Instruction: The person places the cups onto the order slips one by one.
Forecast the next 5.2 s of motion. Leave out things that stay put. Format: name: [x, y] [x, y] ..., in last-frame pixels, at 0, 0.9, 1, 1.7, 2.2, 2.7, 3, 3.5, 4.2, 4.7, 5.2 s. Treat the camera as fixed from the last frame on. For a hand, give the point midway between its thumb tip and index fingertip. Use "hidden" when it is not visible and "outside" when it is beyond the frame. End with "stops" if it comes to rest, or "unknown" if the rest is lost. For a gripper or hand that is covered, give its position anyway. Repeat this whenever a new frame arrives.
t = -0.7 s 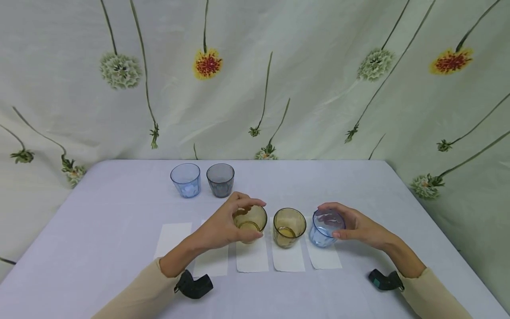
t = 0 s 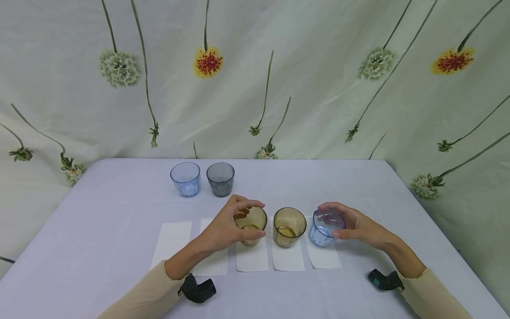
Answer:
left hand: [255, 220] [257, 224] [257, 223] [256, 222] [256, 222] [256, 223] [256, 222] [254, 216] [240, 198] [227, 182] [222, 169]

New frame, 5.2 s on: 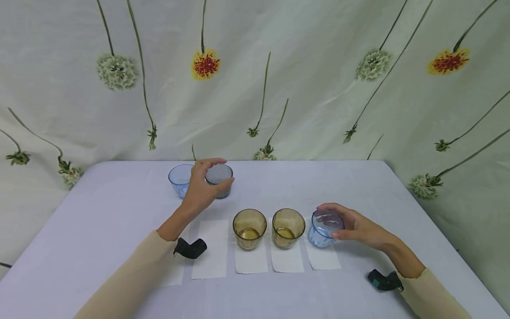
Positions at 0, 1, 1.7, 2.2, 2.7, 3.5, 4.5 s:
gray glass cup: [219, 181] [219, 181] [219, 181] [221, 182] [221, 182] [222, 183] [219, 192]
left hand: [220, 171] [223, 170] [223, 171] [223, 173] [223, 174] [224, 175] [223, 184]

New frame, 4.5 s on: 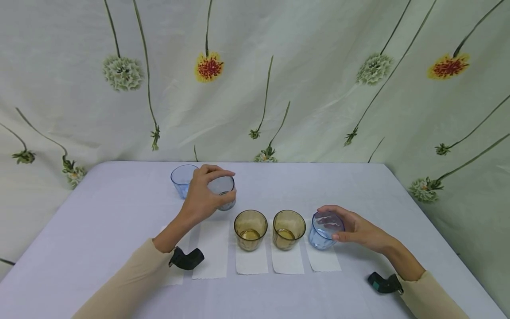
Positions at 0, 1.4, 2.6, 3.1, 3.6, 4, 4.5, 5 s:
gray glass cup: [222, 192] [212, 217] [213, 231] [213, 230] [213, 230] [212, 231] stops
left hand: [225, 184] [217, 209] [221, 229] [220, 228] [218, 230] [209, 227] stops

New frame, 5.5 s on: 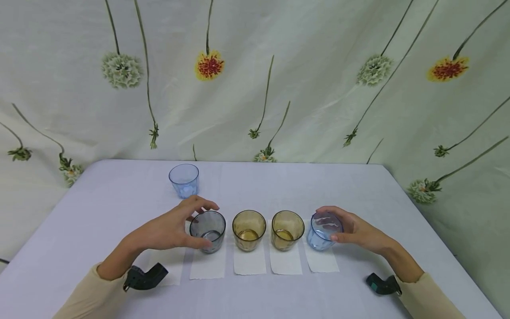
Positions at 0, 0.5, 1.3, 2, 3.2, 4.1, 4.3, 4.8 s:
left hand: [206, 226] [198, 205] [176, 171] stops

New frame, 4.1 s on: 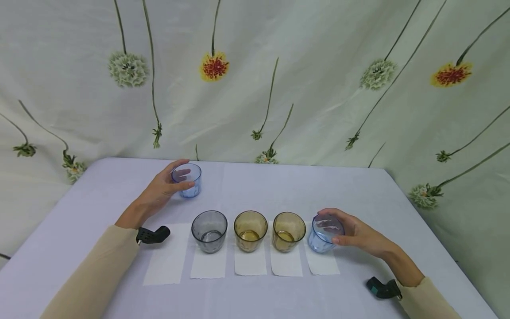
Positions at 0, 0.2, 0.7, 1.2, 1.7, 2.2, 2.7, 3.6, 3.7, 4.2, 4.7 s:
blue glass cup: [186, 180] [186, 180] [187, 180] [188, 181] [183, 186] [177, 190] [175, 203] [166, 224] [166, 227] [166, 230] [165, 233]
left hand: [182, 172] [182, 172] [183, 171] [185, 172] [180, 176] [175, 181] [173, 196] [167, 219] [166, 222] [166, 226] [166, 230]

